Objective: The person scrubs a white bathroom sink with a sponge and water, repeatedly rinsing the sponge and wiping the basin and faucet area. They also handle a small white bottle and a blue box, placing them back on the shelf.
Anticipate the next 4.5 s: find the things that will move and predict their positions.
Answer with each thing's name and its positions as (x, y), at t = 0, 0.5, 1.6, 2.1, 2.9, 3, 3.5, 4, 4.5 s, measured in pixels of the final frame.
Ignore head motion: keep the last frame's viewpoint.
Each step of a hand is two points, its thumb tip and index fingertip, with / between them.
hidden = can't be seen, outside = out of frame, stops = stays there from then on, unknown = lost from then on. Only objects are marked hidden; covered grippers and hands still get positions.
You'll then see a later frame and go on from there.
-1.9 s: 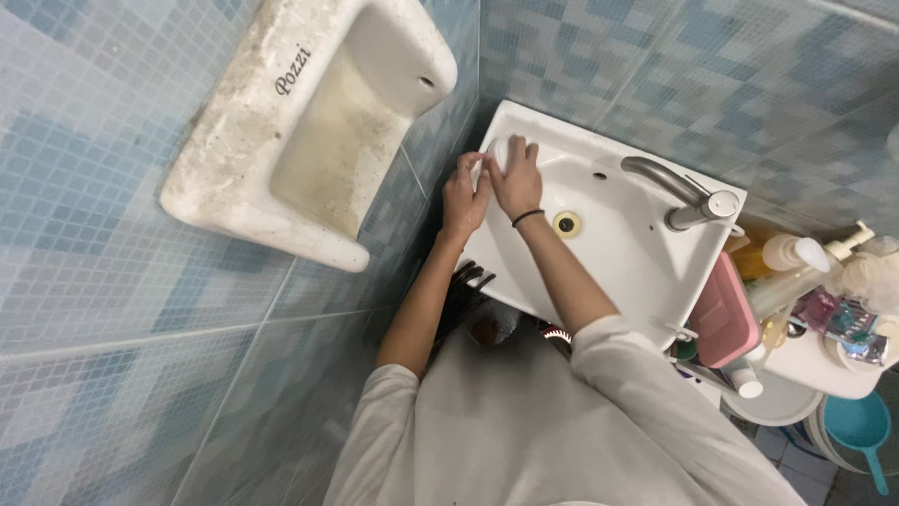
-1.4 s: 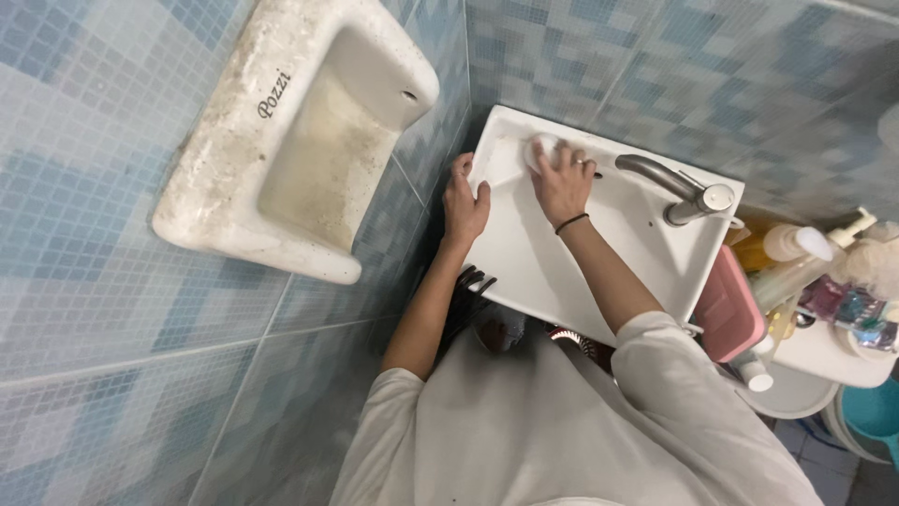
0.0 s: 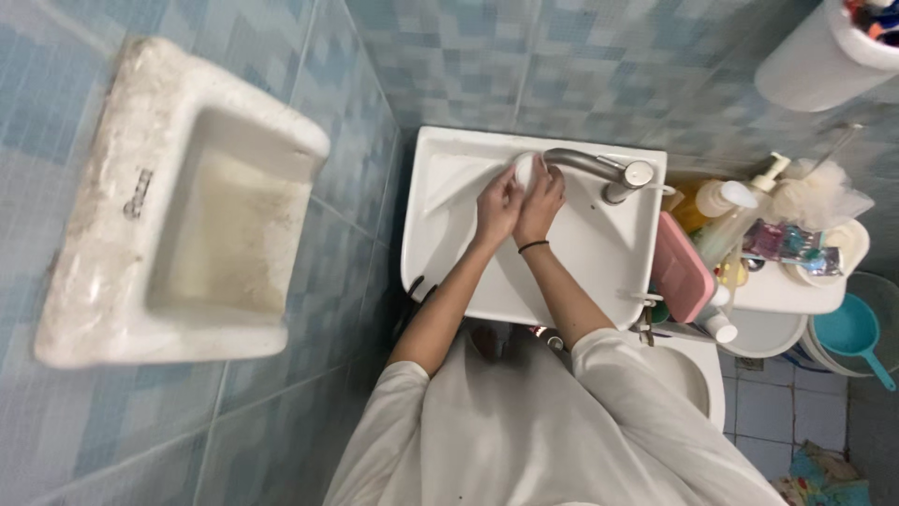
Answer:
oval white and yellow scrub sponge: (527, 173) (473, 154) (460, 148) (431, 148) (412, 224) (421, 206) (429, 210) (518, 254) (548, 280)
left hand: (518, 186)/(513, 164) (470, 164)/(460, 147) (463, 156)/(452, 143) (437, 165)/(427, 145) (404, 227)/(391, 206) (405, 228)/(392, 207) (416, 221)/(406, 201) (425, 220)/(419, 204) (506, 244)/(505, 228)
right hand: (522, 182)/(542, 158) (466, 167)/(482, 137) (460, 168)/(468, 139) (430, 165)/(443, 127) (410, 231)/(414, 195) (418, 217)/(428, 179) (426, 224)/(434, 188) (512, 270)/(523, 245) (534, 291)/(550, 265)

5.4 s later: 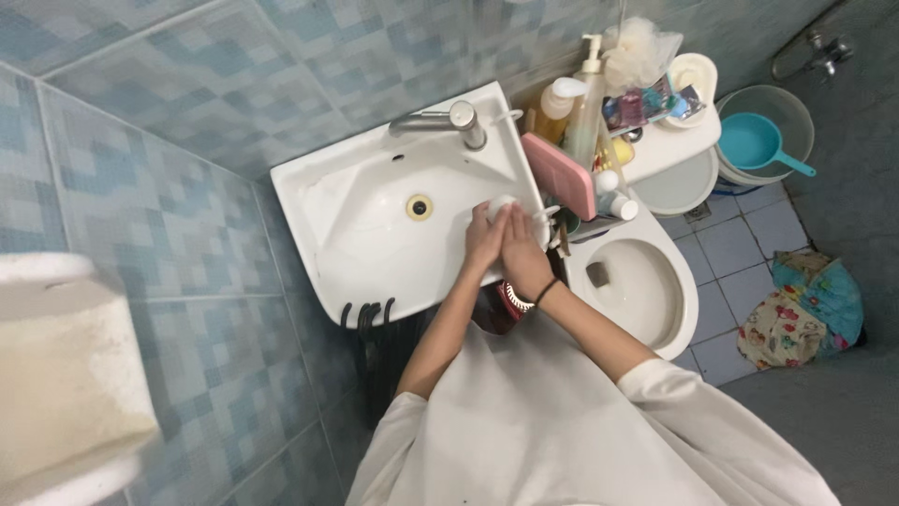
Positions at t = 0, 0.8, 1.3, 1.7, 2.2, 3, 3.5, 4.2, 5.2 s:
oval white and yellow scrub sponge: (501, 211) (502, 172) (457, 197) (438, 154) (440, 155) (446, 165) (458, 180) (499, 130) (460, 196)
metal swivel faucet with lever: (441, 121) (441, 121) (435, 124) (456, 126) (457, 134) (439, 117) (436, 118) (436, 118) (436, 133)
left hand: (505, 209)/(483, 204) (521, 174)/(487, 148) (479, 193)/(449, 167) (461, 162)/(439, 132) (456, 161)/(441, 118) (465, 175)/(440, 143) (477, 182)/(446, 154) (459, 151)/(449, 120) (429, 140)/(419, 126)
right hand: (510, 247)/(510, 207) (511, 234)/(516, 227) (440, 126)/(454, 106) (468, 123)/(477, 117) (475, 129)/(475, 119) (442, 121)/(458, 109) (461, 148)/(488, 109) (495, 149)/(517, 104) (465, 221)/(454, 133)

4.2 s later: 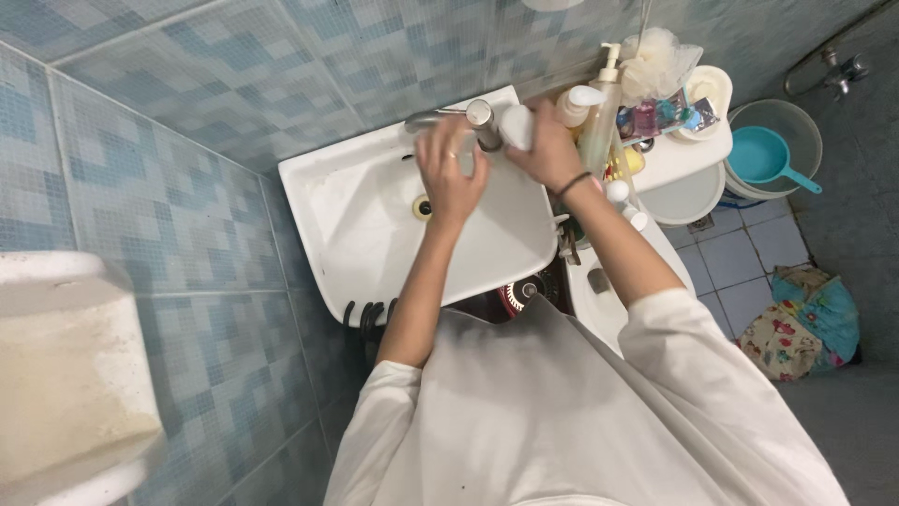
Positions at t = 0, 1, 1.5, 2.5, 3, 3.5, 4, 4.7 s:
oval white and yellow scrub sponge: (517, 128) (480, 195) (455, 179) (412, 168) (404, 160) (411, 162) (410, 176) (401, 169)
metal swivel faucet with lever: (457, 117) (456, 131) (450, 133) (465, 127) (465, 127) (457, 129) (464, 142) (448, 142)
left hand: (479, 149)/(471, 118) (448, 138)/(439, 124) (437, 145)/(434, 136) (416, 172)/(398, 171) (418, 157)/(395, 154) (414, 155)/(408, 151) (394, 167)/(419, 147) (388, 161)/(410, 145)
right hand: (512, 147)/(536, 102) (485, 220)/(477, 131) (465, 208)/(454, 153) (419, 146)/(397, 153) (471, 163)/(473, 149) (456, 136)/(479, 127) (471, 122)/(489, 124) (437, 140)/(459, 118)

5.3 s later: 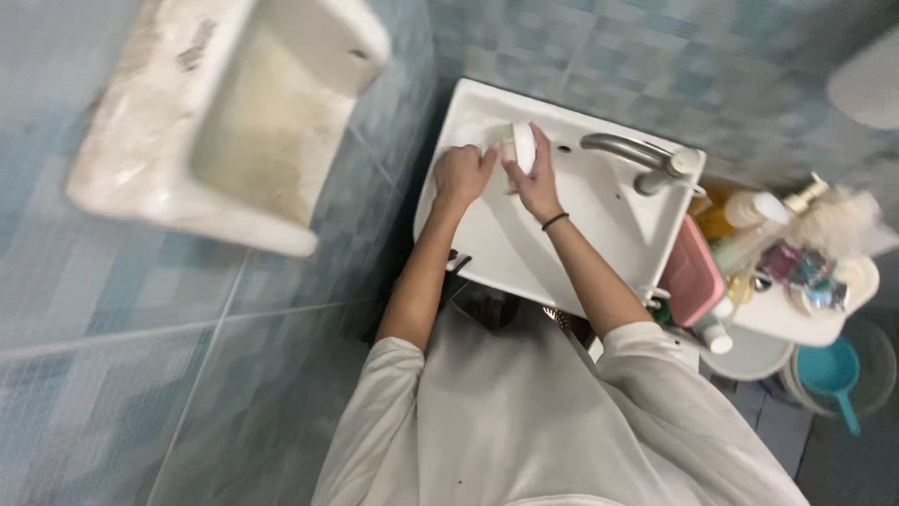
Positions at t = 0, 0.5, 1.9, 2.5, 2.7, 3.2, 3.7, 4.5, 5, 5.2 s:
oval white and yellow scrub sponge: (521, 149) (456, 184) (455, 129) (472, 95) (479, 114) (551, 119) (498, 122) (480, 230) (485, 219) (560, 246)
left hand: (494, 149)/(476, 168) (427, 167)/(434, 156) (429, 166)/(420, 153) (439, 173)/(424, 158) (445, 177)/(425, 159) (508, 145)/(503, 121) (486, 140)/(483, 124) (463, 161)/(462, 147) stops
right hand: (507, 156)/(534, 121) (448, 199)/(467, 164) (446, 144)/(456, 106) (465, 115)/(461, 69) (471, 134)/(468, 91) (529, 133)/(555, 95) (489, 140)/(504, 97) (473, 241)/(493, 224) (478, 231)/(500, 205) (539, 262)/(554, 236)

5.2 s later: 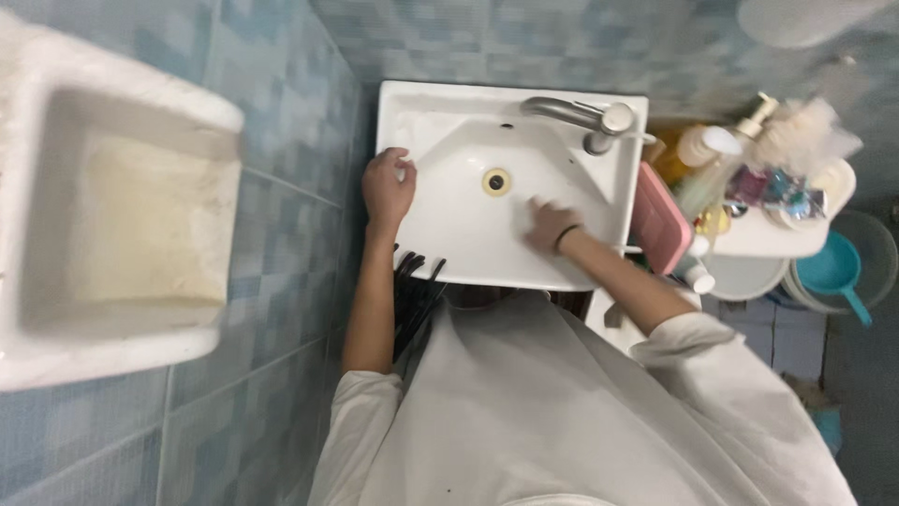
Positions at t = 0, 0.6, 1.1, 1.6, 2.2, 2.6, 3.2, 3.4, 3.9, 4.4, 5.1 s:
oval white and yellow scrub sponge: (531, 218) (518, 222) (550, 191) (580, 205) (582, 188) (602, 184) (718, 211) (727, 205) (732, 179) (667, 188) (494, 201)
blue plastic pouch: (780, 188) (780, 188) (780, 188) (780, 188) (780, 188) (780, 188) (801, 176) (808, 172) (827, 161) (890, 189) (544, 182)
left hand: (408, 162)/(404, 153) (482, 156)/(479, 146) (489, 179)/(487, 166) (540, 227)/(541, 226) (597, 201)/(570, 164) (612, 202)/(599, 157) (726, 225)/(731, 177) (738, 216)/(741, 171) (741, 184)/(739, 144) (678, 175)/(690, 177) (502, 209)/(506, 176)
right hand: (513, 240)/(523, 209) (504, 232)/(524, 217) (544, 199)/(551, 173) (573, 225)/(578, 194) (612, 241)/(622, 215) (696, 227)/(696, 225) (823, 118)/(851, 104) (819, 111)/(852, 103) (860, 121)/(868, 120) outside (596, 196)/(601, 187)

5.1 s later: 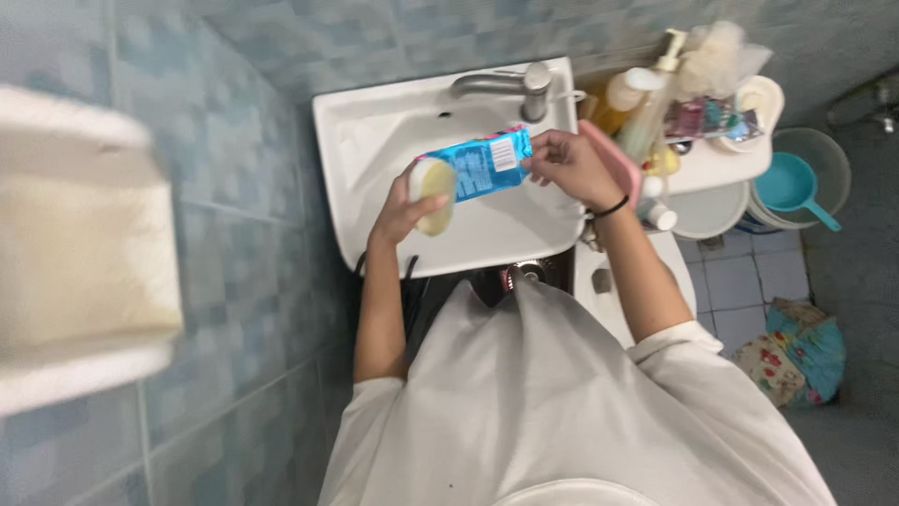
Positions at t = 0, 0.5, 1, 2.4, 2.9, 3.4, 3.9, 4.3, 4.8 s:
oval white and yellow scrub sponge: (431, 194) (446, 188) (441, 185) (543, 174) (587, 180) (538, 155) (536, 161) (475, 166) (466, 203)
blue plastic pouch: (478, 164) (489, 162) (480, 161) (715, 111) (756, 89) (708, 123) stops
left hand: (439, 199)/(438, 167) (460, 194)/(454, 163) (455, 189)/(449, 162) (549, 171)/(558, 145) (597, 179)/(600, 165) (543, 148)/(548, 136) (546, 152)/(547, 138) (482, 142)/(457, 141) (451, 183)/(451, 192)
right hand: (526, 165)/(529, 156) (523, 169)/(528, 165) (513, 170)/(513, 161) (784, 92)/(797, 96) (792, 50)/(813, 56) (738, 107)/(735, 111) (743, 96)/(742, 134) (522, 179)/(534, 139) (463, 226)/(471, 189)

